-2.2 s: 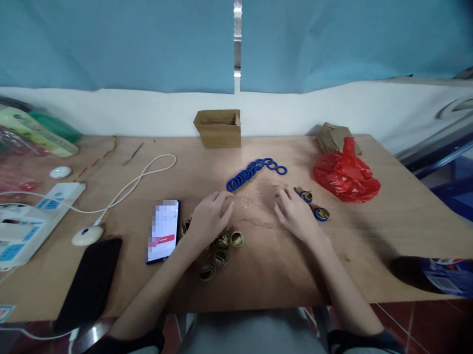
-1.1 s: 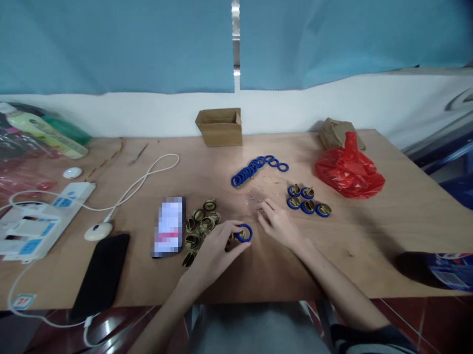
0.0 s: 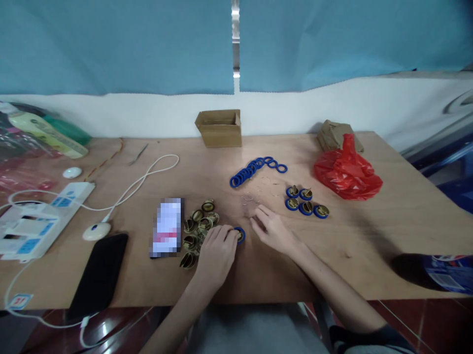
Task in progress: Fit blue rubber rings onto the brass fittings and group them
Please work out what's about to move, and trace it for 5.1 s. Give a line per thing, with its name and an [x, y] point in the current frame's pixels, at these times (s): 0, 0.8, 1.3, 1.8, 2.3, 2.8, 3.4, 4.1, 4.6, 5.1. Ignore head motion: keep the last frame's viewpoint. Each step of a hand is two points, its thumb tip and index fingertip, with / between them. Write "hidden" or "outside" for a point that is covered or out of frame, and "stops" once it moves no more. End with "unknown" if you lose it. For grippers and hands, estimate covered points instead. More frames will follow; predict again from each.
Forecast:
blue rubber ring: [239, 235] [253, 205] [254, 206] [252, 207] [250, 205] [251, 207] [253, 217] [250, 205] [233, 205] [231, 205]
round brass fitting: [238, 236] [254, 210] [255, 208] [253, 210] [251, 209] [251, 211] [253, 220] [250, 212] [233, 206] [231, 206]
left hand: [234, 235]/[238, 237] [249, 215]/[256, 210] [246, 212]/[250, 203] [246, 212]/[249, 205] [248, 215]/[249, 204] [249, 216]/[251, 206] [245, 213]/[250, 212] [243, 209]/[246, 201] [243, 210]/[231, 199] [242, 209]/[230, 200]
right hand: [253, 219]/[251, 224] [258, 213]/[254, 202] [260, 208]/[258, 200] [260, 212]/[255, 202] [257, 210]/[253, 201] [258, 210]/[253, 203] [259, 209]/[253, 215] [259, 211]/[251, 205] [261, 203]/[260, 200] [256, 201]/[257, 196]

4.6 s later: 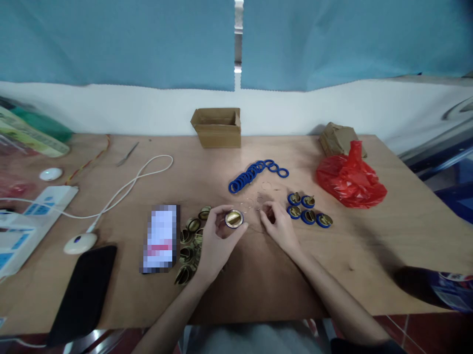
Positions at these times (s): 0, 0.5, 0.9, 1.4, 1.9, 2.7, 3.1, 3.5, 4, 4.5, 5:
blue rubber ring: [234, 219] [232, 220] [234, 220] [241, 223] [244, 227] [251, 233] [252, 234] [251, 235] [250, 235] [248, 234] [251, 229]
round brass fitting: [234, 218] [231, 219] [234, 219] [242, 221] [248, 225] [254, 232] [254, 233] [254, 233] [253, 226] stops
left hand: [245, 223]/[231, 210] [244, 223]/[230, 212] [245, 224]/[231, 212] [248, 227]/[238, 212] [251, 232]/[247, 219] [255, 237]/[255, 225] [255, 238]/[257, 226] [254, 237]/[257, 226] [251, 236]/[255, 227] [250, 235]/[253, 227] [252, 235]/[253, 216]
right hand: [262, 212]/[261, 209] [256, 208]/[257, 203] [257, 210]/[258, 205] [264, 209]/[262, 208] [260, 221]/[259, 224] [262, 222]/[266, 227] [258, 225]/[264, 230] [253, 233]/[259, 232] [251, 234]/[262, 236] [250, 233]/[259, 236] [256, 222]/[258, 229]

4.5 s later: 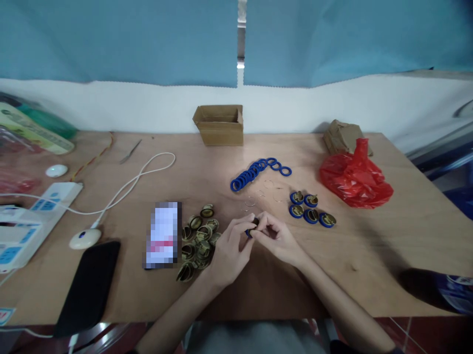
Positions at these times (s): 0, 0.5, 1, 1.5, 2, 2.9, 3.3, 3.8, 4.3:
blue rubber ring: [250, 232] [253, 227] [254, 230] [255, 232] [250, 227] hidden hidden [290, 207] [290, 207]
round brass fitting: [253, 224] [253, 226] [254, 229] [256, 232] [248, 228] hidden hidden [290, 205] [290, 205]
round brass fitting: [207, 211] [207, 211] [207, 211] [207, 211] [207, 211] [207, 211] [207, 211] [209, 209] [229, 204]
left hand: [252, 233]/[255, 226] [254, 234]/[255, 215] [255, 235]/[253, 216] [262, 243]/[252, 219] [255, 232]/[251, 206] [262, 242]/[264, 241] [236, 225]/[241, 220] [214, 208]/[206, 205] [227, 205]/[230, 197]
right hand: [252, 231]/[261, 235] [258, 221]/[260, 227] [259, 221]/[261, 222] [256, 228]/[259, 220] [262, 225]/[263, 218] [285, 211]/[280, 211] [285, 209]/[282, 209] [251, 227]/[245, 225] [240, 207]/[245, 203]

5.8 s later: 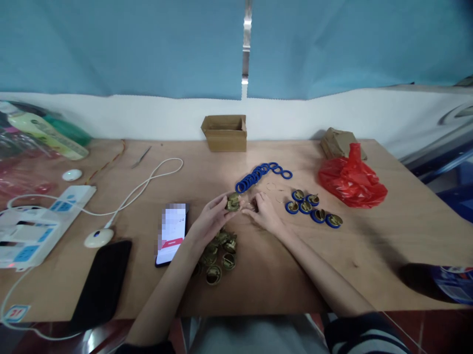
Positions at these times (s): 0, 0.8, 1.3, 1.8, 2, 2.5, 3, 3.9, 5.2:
round brass fitting: [233, 203] [237, 203] [235, 203] [236, 203] [236, 204] [237, 202] [247, 214] [252, 219] [255, 223]
left hand: [229, 197]/[234, 194] [231, 200]/[237, 197] [231, 198]/[235, 197] [232, 199]/[238, 198] [232, 199]/[238, 197] [233, 199]/[242, 199] [241, 204]/[251, 208] [253, 217]/[254, 212] [255, 215]/[255, 214]
right hand: [242, 210]/[249, 205] [243, 207]/[250, 211] [253, 206]/[257, 206] [253, 207]/[255, 210] [255, 205]/[257, 208] [258, 204]/[261, 209] [265, 205]/[266, 214] [258, 217]/[258, 224] [259, 218]/[260, 227]

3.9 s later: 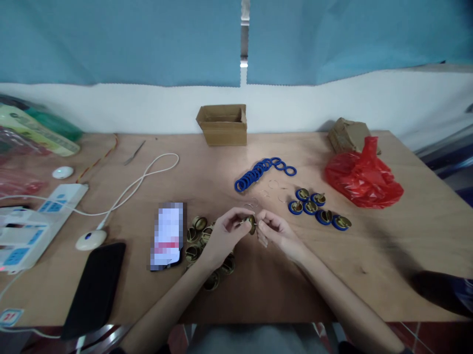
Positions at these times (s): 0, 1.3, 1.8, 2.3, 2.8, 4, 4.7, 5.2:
round brass fitting: [251, 224] [254, 229] [251, 227] [250, 228] [250, 228] [251, 221] [266, 221] [319, 228]
left hand: [252, 221]/[254, 215] [254, 220]/[255, 218] [248, 215]/[255, 217] [250, 216]/[256, 218] [250, 216]/[256, 220] [259, 229]/[259, 215] [254, 230]/[256, 212] [253, 238]/[252, 234]
right hand: [258, 222]/[258, 228] [259, 223]/[260, 232] [253, 225]/[259, 236] [253, 228]/[262, 237] [253, 228]/[263, 237] [265, 214]/[267, 208] [269, 220]/[269, 225] [322, 230]/[322, 226]

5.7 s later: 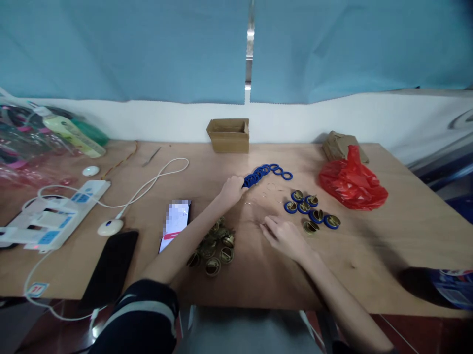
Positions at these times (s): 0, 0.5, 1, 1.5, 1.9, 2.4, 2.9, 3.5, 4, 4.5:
blue rubber ring: [243, 184] [237, 217] [226, 224] [238, 201] [252, 208] [258, 208] [258, 209] [255, 213] [257, 214] [255, 217]
round brass fitting: [228, 240] [229, 240] [231, 239] [255, 217] [259, 212] [260, 214] [257, 214] [255, 217] [257, 219] [256, 222]
left hand: [246, 188]/[243, 185] [237, 219]/[238, 215] [224, 232]/[223, 231] [236, 200]/[234, 206] [249, 205]/[247, 214] [255, 215]/[251, 216] [252, 215]/[255, 207] [248, 217]/[250, 211] [250, 221]/[251, 214] [249, 225]/[252, 218]
right hand: [263, 225]/[265, 232] [266, 225]/[267, 233] [231, 242]/[231, 238] [260, 215]/[255, 214] [266, 213]/[262, 210] [267, 213]/[268, 215] [264, 213]/[266, 207] [260, 220]/[262, 221] stops

